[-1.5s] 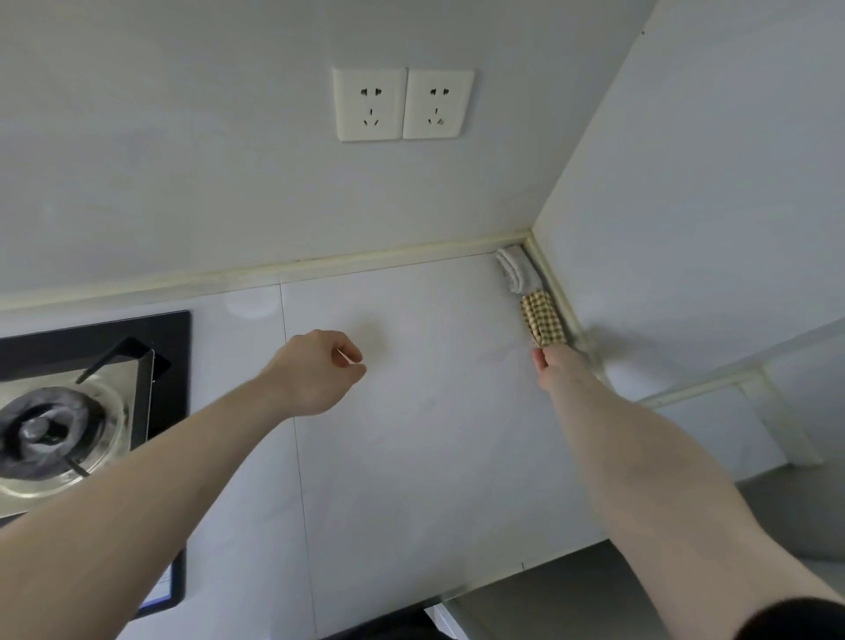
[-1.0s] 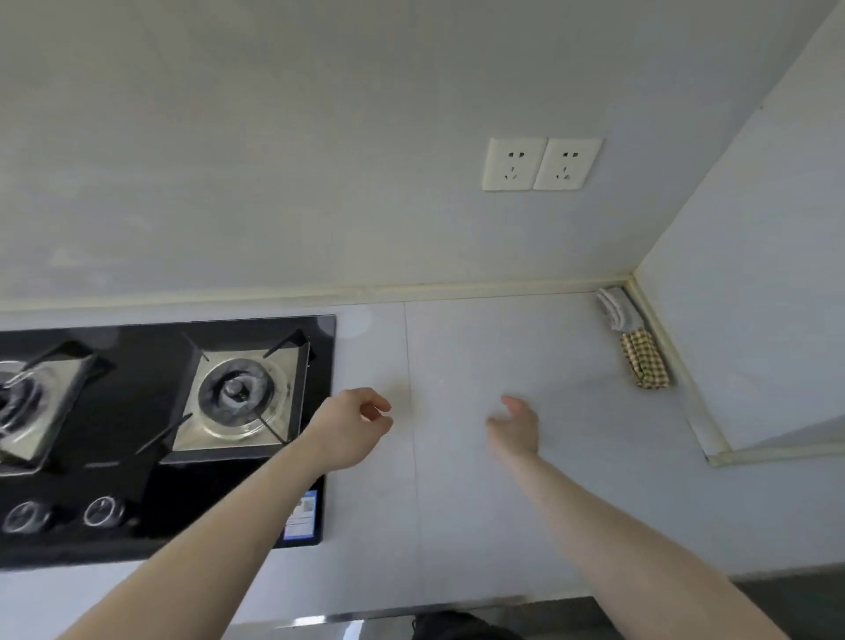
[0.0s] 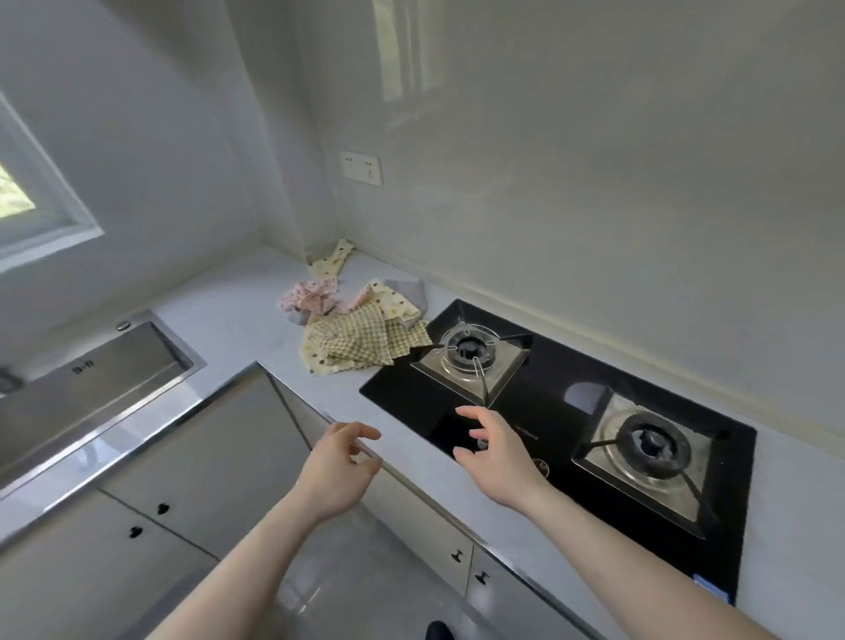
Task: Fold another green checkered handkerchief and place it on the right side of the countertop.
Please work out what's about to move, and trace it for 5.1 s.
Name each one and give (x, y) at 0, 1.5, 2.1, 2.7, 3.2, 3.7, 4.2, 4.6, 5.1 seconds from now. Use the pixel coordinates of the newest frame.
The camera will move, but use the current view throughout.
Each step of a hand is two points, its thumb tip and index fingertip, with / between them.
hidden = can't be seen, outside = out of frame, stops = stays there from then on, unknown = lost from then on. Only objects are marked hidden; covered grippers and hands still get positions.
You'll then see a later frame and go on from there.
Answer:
green checkered handkerchief: (355, 337) (352, 337) (358, 344) (359, 339) (324, 345) (337, 399) (354, 337) (359, 411) (376, 407)
left hand: (376, 458)/(382, 438) (311, 347)/(327, 331) (317, 357)/(324, 344) (315, 352)/(313, 348) (270, 336)/(271, 335) (274, 347)/(266, 346) (281, 314)/(282, 313) (293, 403)/(285, 405) (314, 380)/(304, 387)
right hand: (458, 446)/(457, 408) (345, 353)/(352, 334) (347, 362)/(351, 349) (355, 364)/(349, 359) (310, 350)/(310, 351) (327, 380)/(334, 386) (345, 346)/(348, 347) (358, 445)/(351, 443) (382, 415)/(379, 413)

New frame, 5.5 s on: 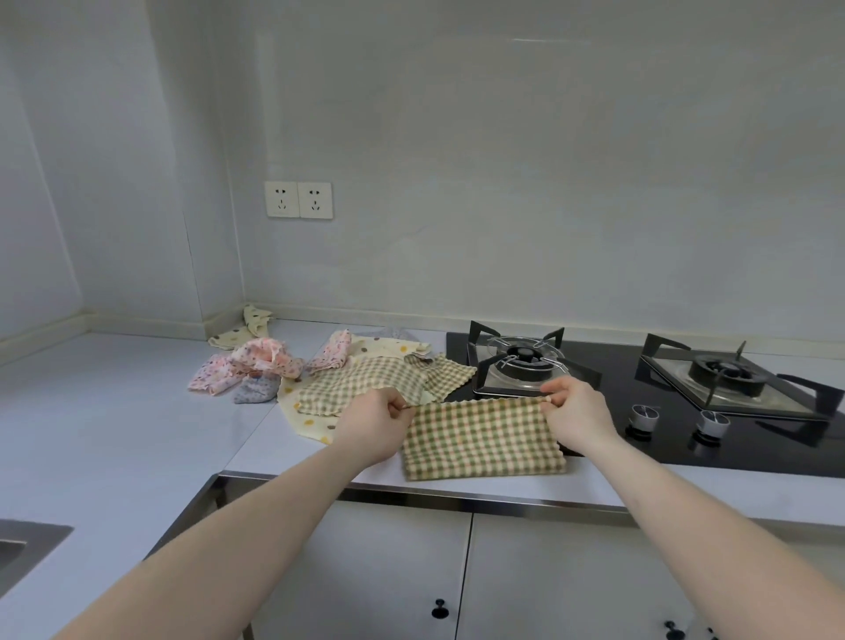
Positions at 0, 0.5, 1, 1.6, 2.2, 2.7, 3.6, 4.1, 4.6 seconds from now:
green checkered handkerchief: (482, 439) (478, 443) (473, 442) (477, 446) (480, 440) (450, 447) (451, 444) (449, 445) (444, 439)
left hand: (411, 408)/(405, 416) (422, 410)/(413, 411) (418, 419)/(414, 407) (418, 424)/(410, 407) (407, 415)/(402, 410) (395, 412)/(402, 410) (422, 424)/(417, 413) (423, 424)/(420, 417) (411, 418)/(413, 414)
right hand: (546, 402)/(539, 391) (541, 410)/(543, 402) (528, 413)/(538, 412) (529, 418)/(539, 399) (509, 381)/(522, 360) (442, 399)/(447, 375) (459, 409)/(475, 401) (455, 427)/(457, 416) (476, 422)/(463, 414)

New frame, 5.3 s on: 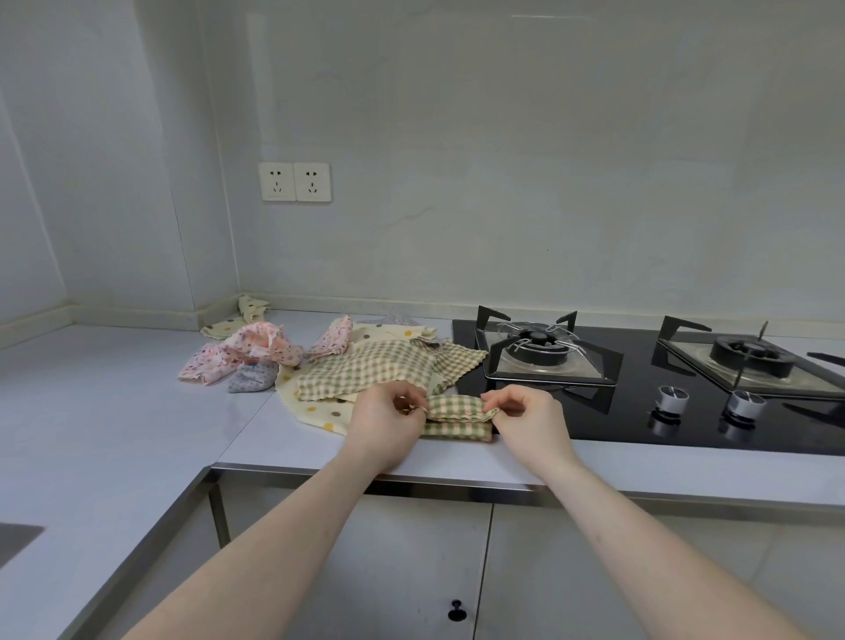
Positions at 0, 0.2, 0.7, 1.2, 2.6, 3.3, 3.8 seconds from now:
green checkered handkerchief: (457, 417) (454, 420) (453, 422) (455, 422) (734, 200) outside outside
left hand: (417, 412)/(427, 413) (413, 414)/(422, 419) (443, 417)/(421, 407) (439, 417)/(432, 410) (659, 181)/(648, 203) outside outside
right hand: (498, 414)/(486, 414) (493, 417)/(481, 421) (470, 426)/(480, 430) (476, 423)/(470, 411) (791, 206)/(778, 206) outside outside

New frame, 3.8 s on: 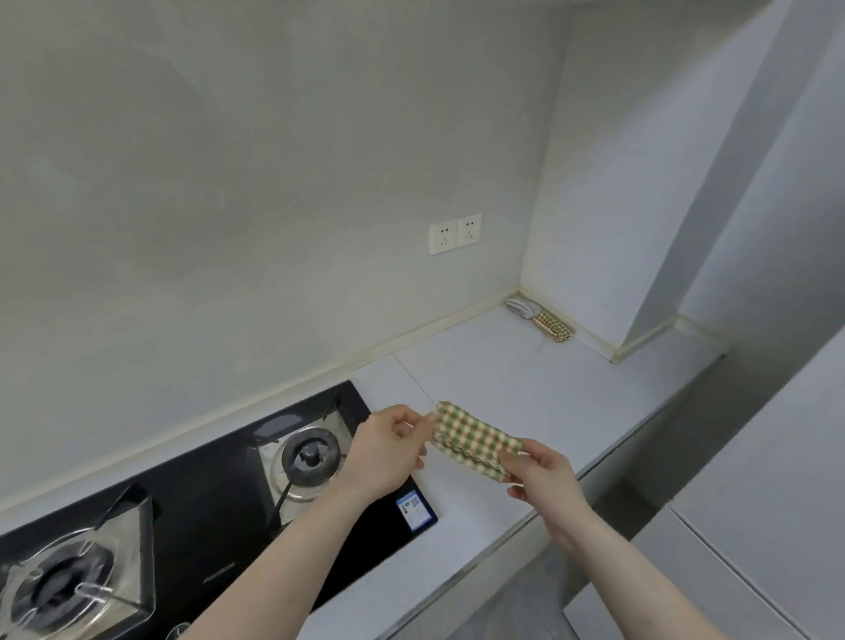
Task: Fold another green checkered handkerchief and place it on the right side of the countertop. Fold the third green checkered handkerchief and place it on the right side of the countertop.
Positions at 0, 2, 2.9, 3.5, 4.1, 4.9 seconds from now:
green checkered handkerchief: (474, 442) (592, 342) hidden hidden hidden hidden
left hand: (434, 411)/(427, 434) (501, 343)/(499, 341) outside/(296, 629) outside outside outside
right hand: (502, 455)/(496, 444) (597, 355)/(604, 363) (343, 548)/(319, 517) outside outside outside

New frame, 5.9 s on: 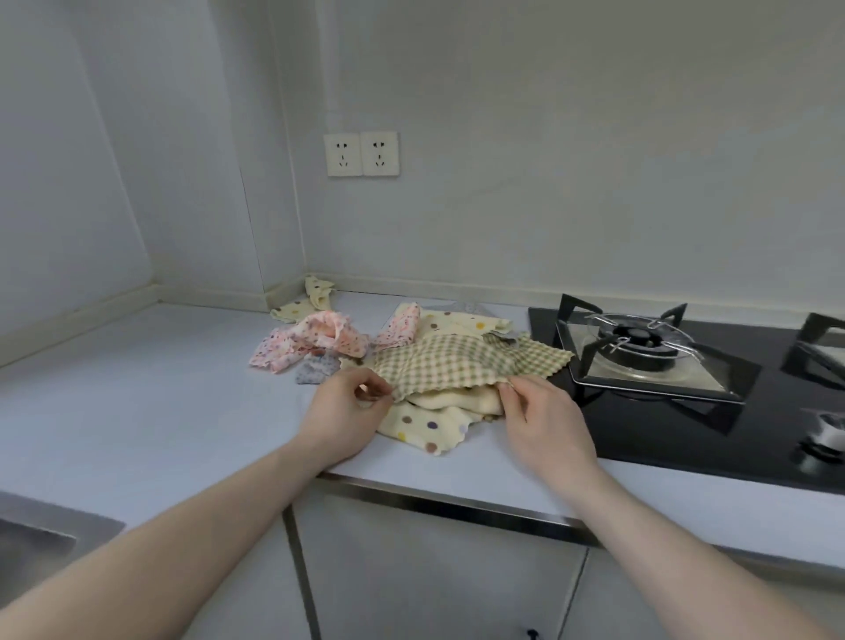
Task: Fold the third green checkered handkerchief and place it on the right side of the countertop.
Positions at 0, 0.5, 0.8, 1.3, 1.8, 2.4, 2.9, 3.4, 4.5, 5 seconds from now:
green checkered handkerchief: (442, 366) (446, 374) (445, 372) (502, 446) (545, 537) (555, 539) (586, 583) (549, 567) (537, 435) (536, 456)
left hand: (389, 398)/(390, 395) (391, 404)/(394, 405) (399, 413)/(395, 400) (571, 454)/(494, 380) (529, 417)/(523, 404) (505, 361)/(498, 362) (570, 480)/(539, 441) (448, 446)/(445, 447) (458, 372)/(458, 372) (464, 497)/(456, 497)
right hand: (508, 384)/(511, 411) (505, 423)/(494, 419) (513, 401)/(509, 399) (536, 267)/(544, 302) (666, 236)/(707, 291) (648, 217)/(683, 270) (658, 266)/(681, 291) (723, 356)/(723, 378) (660, 384)/(647, 384) (656, 486)/(658, 504)

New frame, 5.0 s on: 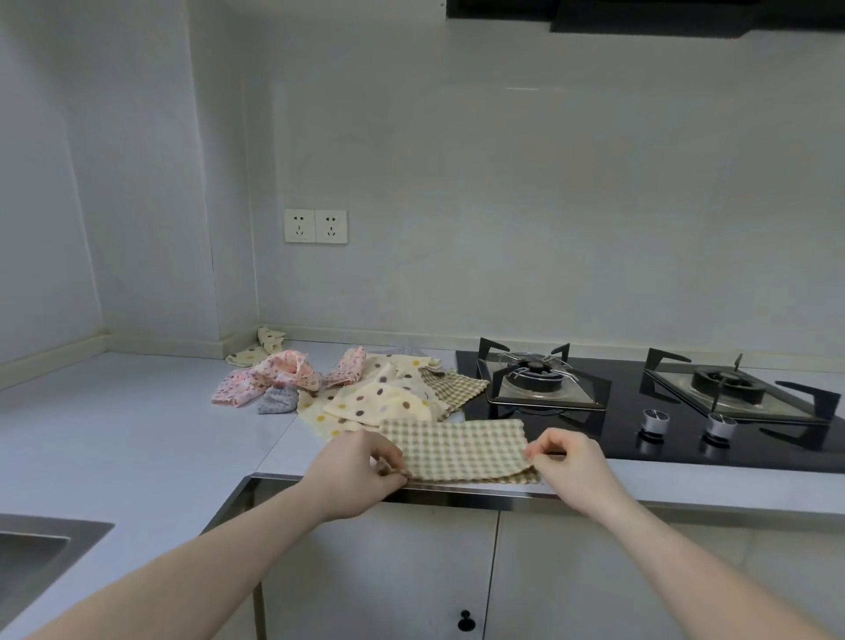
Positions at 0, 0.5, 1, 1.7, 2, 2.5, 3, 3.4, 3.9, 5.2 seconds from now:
green checkered handkerchief: (457, 451) (456, 454) (454, 452) (457, 448) (427, 449) (416, 449) (424, 450) (420, 448) (422, 451) (415, 447)
left hand: (404, 476)/(398, 477) (386, 423)/(377, 412) (393, 423)/(382, 431) (391, 419)/(383, 427) (387, 418)/(384, 427) (384, 413)/(385, 427) (402, 429)/(387, 426) (391, 432)/(383, 428) (395, 432)/(388, 430) (380, 438)/(385, 445)
right hand: (534, 457)/(533, 467) (529, 430)/(535, 429) (513, 420)/(513, 415) (500, 395)/(506, 390) (441, 394)/(448, 384) (418, 407)/(420, 395) (451, 425)/(458, 410) (444, 430)/(447, 410) (446, 426)/(447, 420) (451, 453)/(445, 459)

